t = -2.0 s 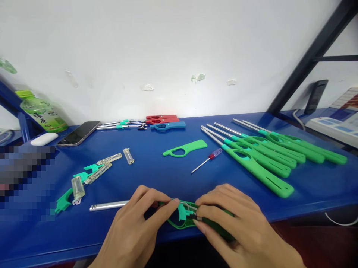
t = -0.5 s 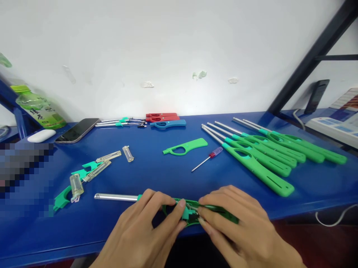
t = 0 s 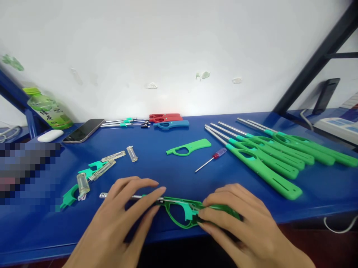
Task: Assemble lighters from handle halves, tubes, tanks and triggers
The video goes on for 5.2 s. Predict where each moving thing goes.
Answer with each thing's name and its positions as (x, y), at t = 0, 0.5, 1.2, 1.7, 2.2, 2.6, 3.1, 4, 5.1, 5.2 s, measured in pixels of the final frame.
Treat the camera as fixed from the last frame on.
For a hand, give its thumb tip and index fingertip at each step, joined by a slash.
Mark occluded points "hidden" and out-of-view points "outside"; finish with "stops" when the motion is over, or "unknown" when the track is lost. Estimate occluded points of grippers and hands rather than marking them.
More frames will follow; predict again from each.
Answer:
left hand: (152, 204)/(168, 191) (150, 204)/(169, 196) (153, 207)/(169, 195) (151, 206)/(171, 192) (149, 207)/(169, 190) (141, 208)/(170, 193) (155, 206)/(165, 190) (148, 205)/(172, 194) (155, 205)/(172, 199) (157, 203)/(169, 205)
right hand: (207, 216)/(201, 219) (211, 211)/(197, 205) (209, 212)/(194, 203) (210, 213)/(194, 204) (209, 212)/(194, 204) (210, 212)/(194, 204) (209, 211)/(194, 202) (209, 211)/(194, 202) (208, 209)/(193, 199) (208, 208)/(194, 197)

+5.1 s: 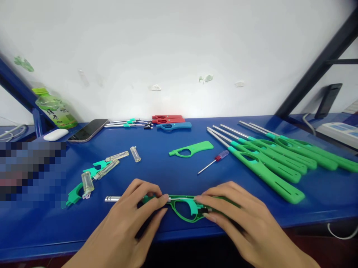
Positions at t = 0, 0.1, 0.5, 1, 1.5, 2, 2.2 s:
clear plastic fuel tank: (135, 154) (135, 154) (135, 154) (135, 154) (134, 156) (149, 158) (150, 158)
left hand: (158, 205)/(175, 199) (160, 203)/(172, 205) (148, 202)/(176, 201) (150, 202)/(173, 191) (130, 163)/(141, 159) (125, 164)/(143, 162) (135, 162)/(144, 155)
right hand: (210, 210)/(196, 199) (210, 209)/(197, 198) (210, 207)/(198, 202) (211, 203)/(203, 194) (213, 201)/(206, 193) stops

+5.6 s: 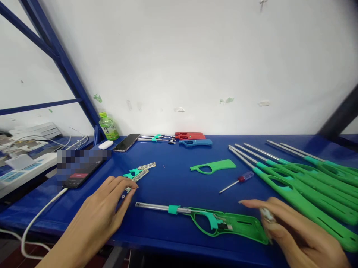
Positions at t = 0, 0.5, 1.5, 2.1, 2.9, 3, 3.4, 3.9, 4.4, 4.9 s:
clear plastic fuel tank: (267, 220) (261, 218) (248, 224) (247, 231) (262, 214) (256, 214) (245, 213) (242, 205) (237, 207) (226, 202)
left hand: (134, 192)/(136, 189) (208, 200)/(219, 210) (221, 215)/(227, 228) (219, 225)/(209, 249) (207, 207)/(218, 210) (206, 209)/(217, 210) (203, 212)/(214, 219) stops
right hand: (254, 219)/(243, 206) (247, 214)/(237, 210) (244, 222)/(232, 216) (245, 229)/(234, 231) (242, 212)/(247, 219) (238, 211)/(243, 222) (231, 211)/(235, 225) (227, 211)/(238, 219) (230, 211)/(236, 220) (230, 210)/(235, 213)

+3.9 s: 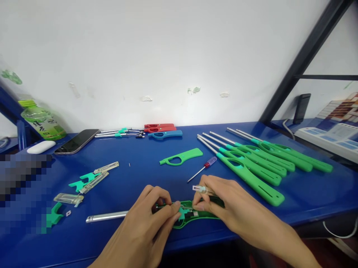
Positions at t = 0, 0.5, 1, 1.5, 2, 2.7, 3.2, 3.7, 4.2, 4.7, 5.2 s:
clear plastic fuel tank: (207, 191) (203, 194) (193, 192) (192, 201) (195, 213) (200, 205) (207, 190) (204, 195) (203, 196) (202, 197) (202, 199)
left hand: (170, 209)/(178, 216) (171, 208)/(180, 215) (170, 209)/(180, 215) (170, 209)/(179, 217) (170, 206)/(175, 220) (167, 206)/(178, 208) (174, 198)/(185, 196) (178, 200)/(188, 200) (178, 201)/(189, 201) (176, 204)/(189, 205) (178, 203)/(187, 206)
right hand: (194, 200)/(203, 206) (197, 199)/(202, 207) (197, 198)/(201, 201) (200, 198)/(198, 208) (205, 198)/(193, 212) (197, 196)/(191, 206) (205, 191)/(199, 187) (204, 192)/(200, 201) (203, 194)/(197, 200) (200, 198)/(197, 204) (199, 201)/(194, 202)

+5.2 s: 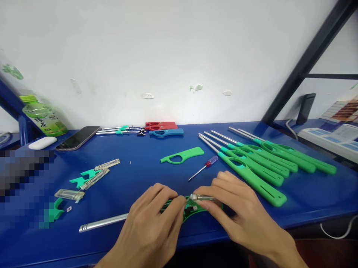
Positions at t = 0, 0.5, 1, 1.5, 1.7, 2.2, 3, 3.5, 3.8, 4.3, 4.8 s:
left hand: (178, 201)/(188, 204) (180, 200)/(189, 204) (182, 202)/(191, 206) (181, 201)/(192, 204) (180, 199)/(190, 203) (181, 203)/(190, 208) (182, 202)/(191, 205) (179, 199)/(188, 197) (168, 211)/(178, 199) (163, 211)/(175, 199) (170, 217)/(177, 197)
right hand: (200, 200)/(195, 200) (200, 204)/(196, 203) (199, 205)/(194, 201) (202, 205)/(195, 199) (201, 204)/(196, 198) (201, 210)/(194, 200) (201, 203)/(196, 201) (201, 197)/(198, 194) (202, 196)/(197, 193) (201, 195)/(196, 195) (201, 199)/(192, 198)

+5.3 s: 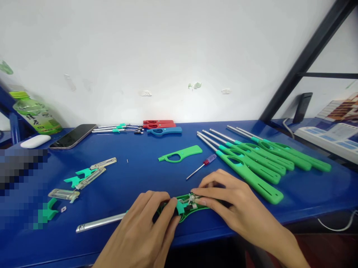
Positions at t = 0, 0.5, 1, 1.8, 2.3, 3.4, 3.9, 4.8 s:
green handle cover half: (183, 153) (183, 153) (183, 153) (183, 153) (179, 159) (201, 182) (197, 172) (174, 188)
left hand: (167, 222)/(179, 202) (169, 215)/(178, 200) (165, 216)/(185, 198) (163, 217)/(189, 202) (164, 211)/(179, 191) (151, 208)/(162, 194) unknown
right hand: (199, 198)/(187, 193) (201, 196)/(189, 193) (202, 198)/(188, 196) (211, 174)/(199, 177) (186, 169)/(180, 159) (215, 188)/(199, 177) (208, 195)/(196, 166) (178, 206)/(172, 187)

